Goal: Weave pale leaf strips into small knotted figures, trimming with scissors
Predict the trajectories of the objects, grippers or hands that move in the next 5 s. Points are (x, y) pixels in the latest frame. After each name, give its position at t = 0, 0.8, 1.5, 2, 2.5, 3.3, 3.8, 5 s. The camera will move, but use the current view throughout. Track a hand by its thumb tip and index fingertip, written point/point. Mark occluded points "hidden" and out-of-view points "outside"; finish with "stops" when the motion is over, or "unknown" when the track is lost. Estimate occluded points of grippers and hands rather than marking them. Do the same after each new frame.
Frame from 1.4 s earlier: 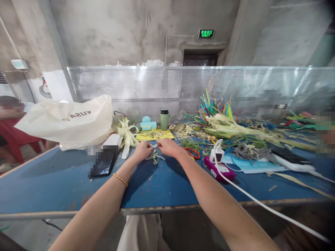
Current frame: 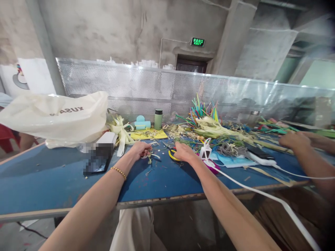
red and yellow scissors: (172, 151) (178, 162) (168, 158) (170, 158) (167, 156) (165, 155) (165, 156) (166, 137)
small woven pale leaf figure: (150, 155) (150, 154) (149, 152) (149, 152) (150, 151) (150, 152) (150, 152) (151, 146)
right hand: (177, 154)/(176, 149) (177, 168)/(177, 158) (165, 165)/(167, 155) (168, 165)/(170, 154) (165, 164)/(167, 152) (164, 159)/(164, 151) (164, 159)/(164, 152) (165, 142)/(165, 135)

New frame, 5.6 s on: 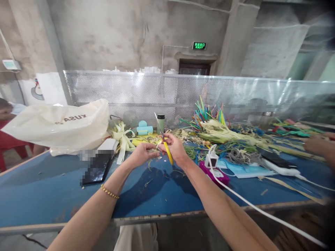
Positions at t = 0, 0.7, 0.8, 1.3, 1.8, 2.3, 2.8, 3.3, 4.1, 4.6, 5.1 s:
red and yellow scissors: (164, 141) (165, 139) (166, 140) (162, 150) (162, 149) (161, 149) (167, 141) (164, 142) (164, 147) (161, 146) (169, 138)
small woven pale leaf figure: (158, 146) (152, 143) (149, 139) (147, 139) (147, 141) (147, 143) (148, 144) (147, 141) (157, 146) (156, 147) (150, 143)
left hand: (161, 155)/(160, 154) (154, 143)/(152, 145) (151, 140)/(149, 141) (149, 139)/(148, 140) (146, 142)/(148, 141) (146, 142)/(148, 141) (151, 143)/(151, 143) (148, 140)/(147, 140) (159, 149)/(155, 150) (159, 149)/(155, 149) (152, 144)/(151, 143)
right hand: (157, 146)/(161, 138) (159, 144)/(163, 137) (159, 144)/(163, 138) (155, 154)/(157, 148) (153, 153)/(158, 151) (154, 154)/(158, 152) (159, 143)/(164, 143) (157, 144)/(162, 144) (156, 149)/(160, 140) (157, 151)/(159, 140) (162, 142)/(167, 135)

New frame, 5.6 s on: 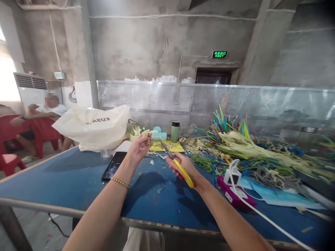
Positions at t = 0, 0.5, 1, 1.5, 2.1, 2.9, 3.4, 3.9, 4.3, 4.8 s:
red and yellow scissors: (173, 158) (174, 159) (174, 158) (174, 158) (177, 156) (181, 160) stops
small woven pale leaf figure: (148, 135) (156, 142) (157, 142) (156, 142) (157, 142) (158, 144) (161, 148) stops
left hand: (149, 137)/(147, 134) (155, 144)/(156, 140) (155, 143)/(156, 140) (155, 144)/(156, 140) (157, 143)/(156, 141) (159, 149)/(159, 149) (160, 152)/(162, 152) stops
right hand: (165, 158)/(169, 160) (165, 158)/(170, 160) (167, 156)/(171, 160) (167, 157)/(171, 160) (169, 154)/(174, 157) (173, 162)/(175, 158) (171, 163)/(173, 162) (171, 164)/(175, 164) stops

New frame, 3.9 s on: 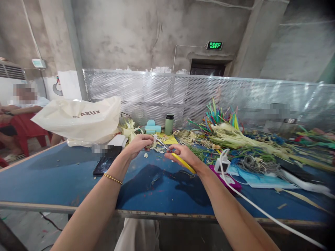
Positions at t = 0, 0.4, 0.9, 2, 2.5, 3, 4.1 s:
red and yellow scissors: (173, 153) (173, 153) (173, 153) (178, 150) (179, 147) (181, 163) (194, 165)
small woven pale leaf figure: (154, 140) (155, 140) (154, 141) (168, 150) (159, 145) (157, 142) (165, 147)
left hand: (152, 145)/(155, 145) (152, 145)/(156, 145) (153, 145)/(155, 145) (172, 155)/(169, 157) (165, 146)/(160, 148) (162, 142)/(157, 146) (166, 143)/(163, 148)
right hand: (165, 155)/(169, 156) (165, 154)/(169, 156) (165, 155)/(169, 156) (170, 151)/(171, 141) (176, 150)/(179, 146) (182, 162)/(184, 159) (164, 151)/(167, 156)

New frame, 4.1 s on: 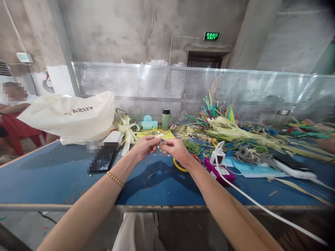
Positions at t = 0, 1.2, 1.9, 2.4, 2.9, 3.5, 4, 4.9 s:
left hand: (162, 137)/(159, 143) (164, 143)/(160, 143) (164, 144)/(160, 146) (163, 142)/(158, 143) (163, 142)/(158, 143) (163, 143)/(159, 144) stops
right hand: (160, 146)/(163, 151) (161, 144)/(161, 145) (162, 141)/(164, 144) (160, 144)/(163, 147) (164, 142)/(166, 145) (163, 143)/(164, 145) (165, 144)/(165, 146) (165, 147)/(165, 149)

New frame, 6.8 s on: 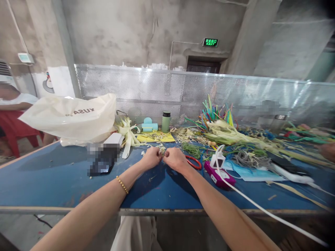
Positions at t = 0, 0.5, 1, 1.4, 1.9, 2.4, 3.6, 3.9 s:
small woven pale leaf figure: (162, 151) (161, 150) (161, 146) (160, 144) (159, 144) (160, 145) stops
left hand: (158, 158)/(159, 159) (157, 157)/(157, 157) (161, 153)/(160, 153) (159, 152)/(159, 152) (160, 150)/(158, 147) (164, 148)/(160, 149) (164, 151)/(159, 154) (163, 152)/(159, 155)
right hand: (166, 158)/(165, 159) (164, 156)/(163, 158) (164, 152)/(165, 155) (162, 152)/(164, 156) (163, 146)/(165, 151) (165, 148)/(164, 153) (166, 152)/(165, 155) (164, 152)/(164, 155)

